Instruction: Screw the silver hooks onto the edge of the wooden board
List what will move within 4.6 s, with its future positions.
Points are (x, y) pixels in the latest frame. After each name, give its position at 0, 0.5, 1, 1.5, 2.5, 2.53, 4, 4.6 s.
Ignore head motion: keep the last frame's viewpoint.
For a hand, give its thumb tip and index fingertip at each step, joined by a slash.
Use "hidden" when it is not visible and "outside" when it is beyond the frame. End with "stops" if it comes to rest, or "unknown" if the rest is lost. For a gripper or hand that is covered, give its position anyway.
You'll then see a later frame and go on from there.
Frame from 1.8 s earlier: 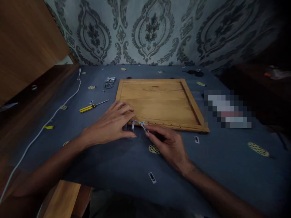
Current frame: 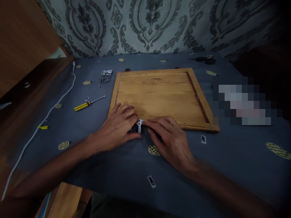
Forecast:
right hand: (150, 128)/(140, 125) (149, 131)/(137, 125) (151, 131)/(139, 127) stops

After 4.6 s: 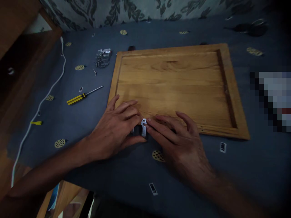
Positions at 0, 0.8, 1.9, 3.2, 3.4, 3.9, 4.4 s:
left hand: (146, 140)/(143, 122) (141, 138)/(140, 115) (145, 138)/(144, 120) (147, 142)/(143, 113) (101, 89)/(105, 84) (80, 99)/(78, 95) (81, 102)/(80, 98)
right hand: (158, 134)/(141, 131) (157, 136)/(142, 130) (157, 137)/(143, 128) (161, 135)/(142, 130) (164, 134)/(141, 129) (166, 133)/(138, 127) (164, 132)/(139, 129)

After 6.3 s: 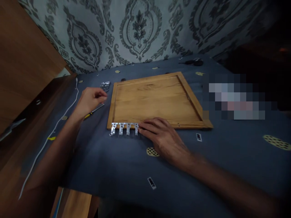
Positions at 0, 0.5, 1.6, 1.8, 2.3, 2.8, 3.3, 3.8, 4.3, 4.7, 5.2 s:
yellow-handled screwdriver: (91, 113) (91, 113) (91, 113) (91, 113) (91, 113) (91, 113) (91, 113) (88, 112) (109, 98) (125, 112) (130, 112)
small screw: (106, 97) (139, 124) (138, 125) (138, 125) (137, 125) (137, 124) (137, 124) (137, 124) (137, 124) (137, 124) hidden
left hand: (105, 98)/(106, 98) (136, 123)/(138, 125) (133, 122)/(137, 127) (133, 123)/(137, 127) (133, 123)/(136, 127) (102, 114)/(102, 114) (83, 126)/(81, 120) (82, 117)/(80, 119) (94, 80)/(97, 73) (117, 101)/(124, 92) (125, 101)/(135, 92)

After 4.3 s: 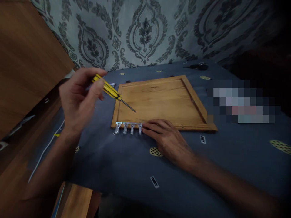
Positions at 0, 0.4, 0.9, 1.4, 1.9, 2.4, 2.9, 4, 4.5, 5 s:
yellow-handled screwdriver: (117, 96) (133, 110) (137, 110) (137, 110) stops
left hand: (106, 80)/(109, 73) (126, 99)/(132, 91) (132, 100)/(142, 92) (132, 99)/(142, 94) (133, 99)/(144, 93) (134, 99)/(145, 93) (144, 101)/(145, 88) (139, 100)/(141, 96) (140, 100)/(142, 96) (140, 100)/(144, 95)

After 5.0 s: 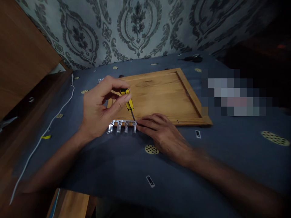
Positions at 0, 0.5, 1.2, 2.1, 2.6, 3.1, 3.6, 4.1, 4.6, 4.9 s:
left hand: (131, 95)/(135, 89) (132, 95)/(138, 90) (134, 95)/(135, 90) (134, 97)/(140, 91) stops

